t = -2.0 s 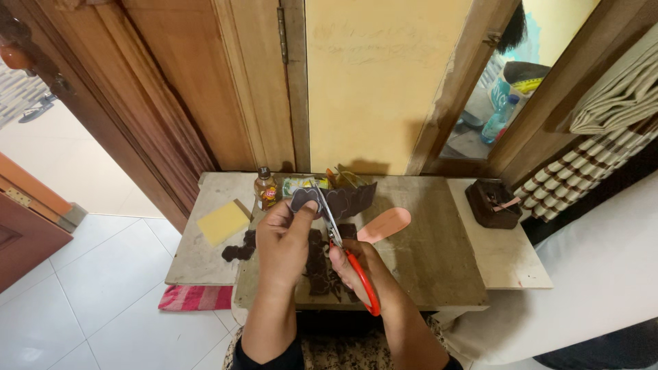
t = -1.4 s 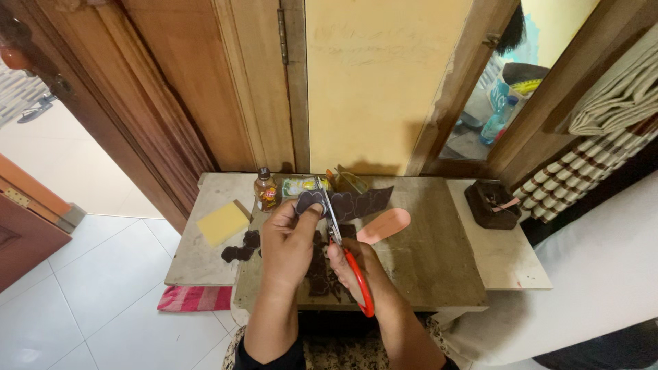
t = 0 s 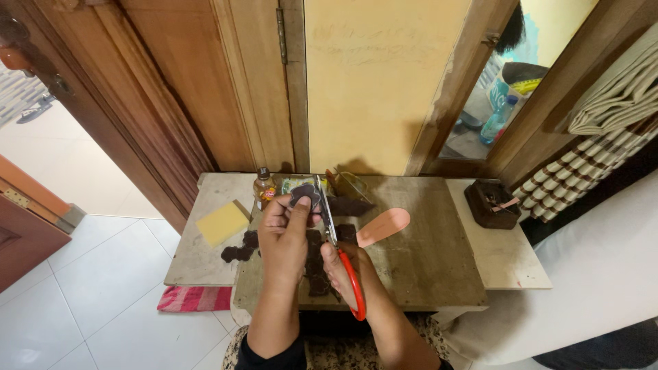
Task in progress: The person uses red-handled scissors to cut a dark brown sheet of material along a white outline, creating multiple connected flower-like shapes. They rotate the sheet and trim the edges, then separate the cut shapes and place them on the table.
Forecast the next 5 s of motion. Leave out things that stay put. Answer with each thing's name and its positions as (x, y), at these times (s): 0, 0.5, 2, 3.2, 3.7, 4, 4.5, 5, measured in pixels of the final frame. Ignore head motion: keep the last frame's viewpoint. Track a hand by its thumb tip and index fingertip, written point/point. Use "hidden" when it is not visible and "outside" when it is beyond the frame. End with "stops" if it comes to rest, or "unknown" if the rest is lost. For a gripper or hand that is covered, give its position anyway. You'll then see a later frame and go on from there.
red-handled scissors: (333, 238) (330, 236) (333, 241) (336, 239) (337, 239) (338, 241) (343, 239) (343, 229)
dark brown strip with white flower outlines: (339, 206) (335, 203) (326, 214) (331, 208) (332, 211) (335, 218) (345, 221) (355, 206)
left hand: (304, 199)/(307, 199) (311, 203)/(309, 196) (307, 206)/(309, 212) (308, 209)/(312, 211) (314, 209)/(315, 212) (315, 212)/(317, 215) (317, 209)/(321, 211) (322, 201)/(328, 209)
right hand: (327, 246)/(331, 269) (327, 245)/(327, 269) (329, 254)/(326, 266) (332, 254)/(331, 270) (336, 253)/(336, 271) (339, 256)/(331, 270) (341, 250)/(338, 267) (343, 239)/(335, 263)

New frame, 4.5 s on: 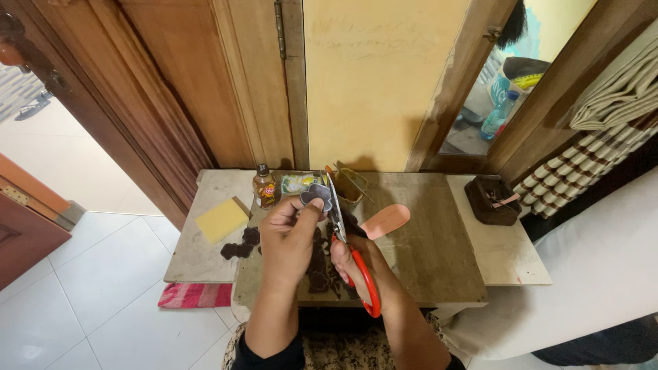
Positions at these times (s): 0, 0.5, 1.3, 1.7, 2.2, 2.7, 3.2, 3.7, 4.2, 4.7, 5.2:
red-handled scissors: (342, 234) (342, 224) (340, 224) (338, 224) (346, 234) (386, 218) (399, 210) (395, 209) (358, 189) (344, 207) (325, 230)
dark brown strip with white flower outlines: (343, 216) (354, 200) (353, 201) (353, 216) (331, 217) (331, 217) (352, 227) (338, 231) (279, 188) (226, 176) (227, 183)
dark brown flower cutout: hidden hidden hidden hidden (295, 190) (310, 198) (274, 201) hidden hidden hidden hidden
left hand: (316, 204)/(320, 206) (321, 196)/(328, 204) (315, 199)/(323, 202) (310, 203)/(318, 205) (292, 194)/(301, 199) (309, 205)/(312, 214) (275, 207)/(280, 213) (293, 207)/(285, 200) (297, 195)/(302, 196) (285, 192)/(290, 190) (293, 196)/(291, 194)
right hand: (340, 245)/(338, 262) (342, 234)/(334, 259) (337, 235)/(335, 260) (342, 236)/(335, 258) (369, 244)/(347, 278) (347, 227)/(363, 218) (368, 219)/(381, 218) (358, 223)/(373, 220) (326, 206)/(339, 203) (314, 227)/(329, 226) (309, 244)/(312, 248)

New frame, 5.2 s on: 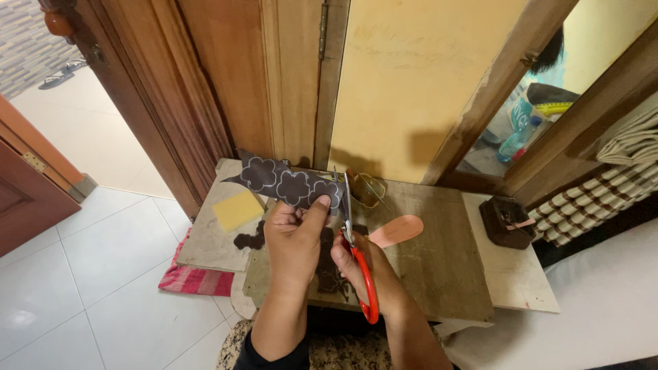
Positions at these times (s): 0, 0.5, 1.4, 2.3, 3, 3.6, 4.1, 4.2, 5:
dark brown strip with white flower outlines: (288, 184) (300, 187) (302, 180) (316, 170) (319, 191) (314, 188) (315, 183) (314, 181) (324, 172)
left hand: (324, 200)/(323, 198) (331, 203)/(329, 202) (327, 202)/(325, 203) (333, 202)/(329, 196) (343, 208)/(339, 199) (335, 205)/(330, 194) (338, 207)/(335, 200) (337, 207)/(335, 198) (333, 204)/(333, 192)
right hand: (334, 248)/(334, 252) (338, 249)/(341, 257) (341, 249)/(337, 256) (350, 249)/(347, 262) (358, 245)/(351, 260) (348, 246)/(346, 263) (350, 246)/(348, 264) (350, 244)/(349, 264) (345, 250)/(342, 268)

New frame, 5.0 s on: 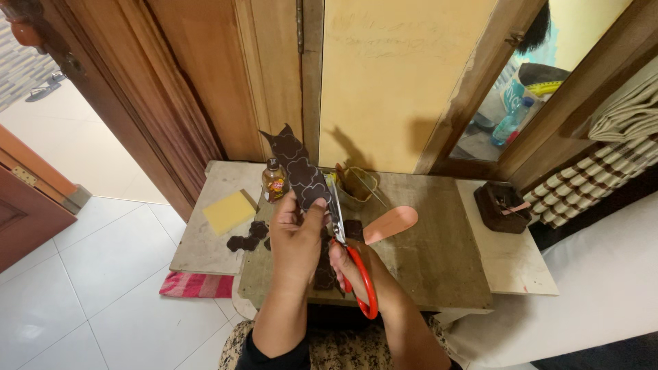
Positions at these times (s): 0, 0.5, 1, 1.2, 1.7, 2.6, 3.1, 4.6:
dark brown strip with white flower outlines: (299, 171) (300, 166) (306, 168) (307, 167) (311, 167) (334, 169) (335, 170) (325, 174)
left hand: (321, 201)/(319, 189) (322, 200)/(322, 190) (315, 203)/(314, 180) (316, 205)/(317, 181) (317, 207)/(312, 175) (321, 207)/(303, 168) (317, 201)/(304, 169) (327, 204)/(331, 204)

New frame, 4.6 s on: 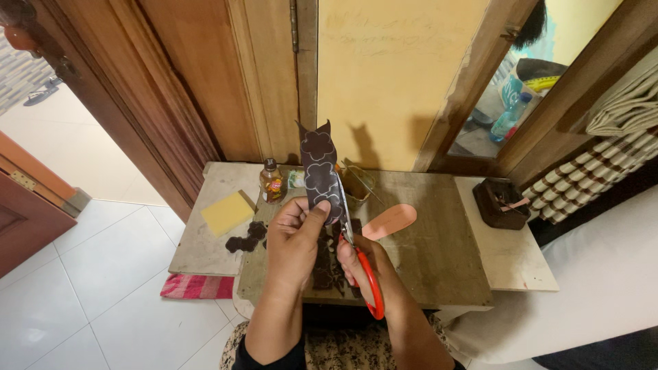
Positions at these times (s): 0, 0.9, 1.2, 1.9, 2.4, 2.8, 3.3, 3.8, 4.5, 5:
red-handled scissors: (350, 234) (347, 233) (349, 228) (348, 229) (347, 228) (348, 225) (347, 229) (346, 229) (348, 227) (359, 222)
dark brown strip with white flower outlines: (321, 175) (336, 177) (347, 172) (350, 190) (353, 192) (354, 182) (352, 186) (354, 193) (356, 196) (375, 201)
left hand: (324, 205)/(328, 205) (321, 199)/(321, 192) (324, 199)/(312, 178) (318, 194)/(308, 182) (325, 197)/(318, 187) (327, 196)/(319, 198) (321, 197)/(311, 202) (322, 200)/(315, 202) (324, 197)/(319, 195) (337, 201)/(332, 193)
right hand: (344, 246)/(339, 260) (341, 244)/(347, 264) (344, 238)/(347, 258) (343, 239)/(350, 259) (343, 239)/(347, 259) (341, 236)/(340, 255) (339, 240)/(345, 260) (340, 241)/(343, 259) (341, 241)/(347, 260) (352, 231)/(353, 253)

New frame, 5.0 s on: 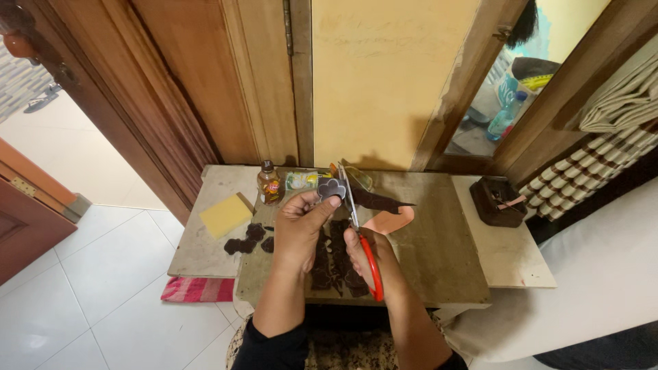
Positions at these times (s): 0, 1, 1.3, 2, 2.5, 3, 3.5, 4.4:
red-handled scissors: (356, 221) (347, 229) (346, 231) (348, 231) (351, 227) (360, 223) (388, 232) (370, 227)
dark brown strip with white flower outlines: (370, 199) (350, 219) (347, 223) (355, 227) (365, 209) (346, 246) stops
dark brown flower cutout: hidden hidden hidden hidden hidden (318, 198) (331, 215) (322, 199)
left hand: (334, 200)/(329, 193) (320, 197)/(318, 194) (319, 198)/(320, 194) (321, 199)/(325, 202) (329, 201)/(335, 202) (318, 198)/(318, 201) (331, 215)/(327, 219) (327, 205)/(331, 208)
right hand: (349, 230)/(351, 252) (343, 239)/(341, 247) (341, 243)/(342, 252) (347, 242)/(348, 262) (349, 237)/(353, 262) (348, 237)/(352, 252) (357, 230)/(373, 222) (349, 239)/(356, 242)

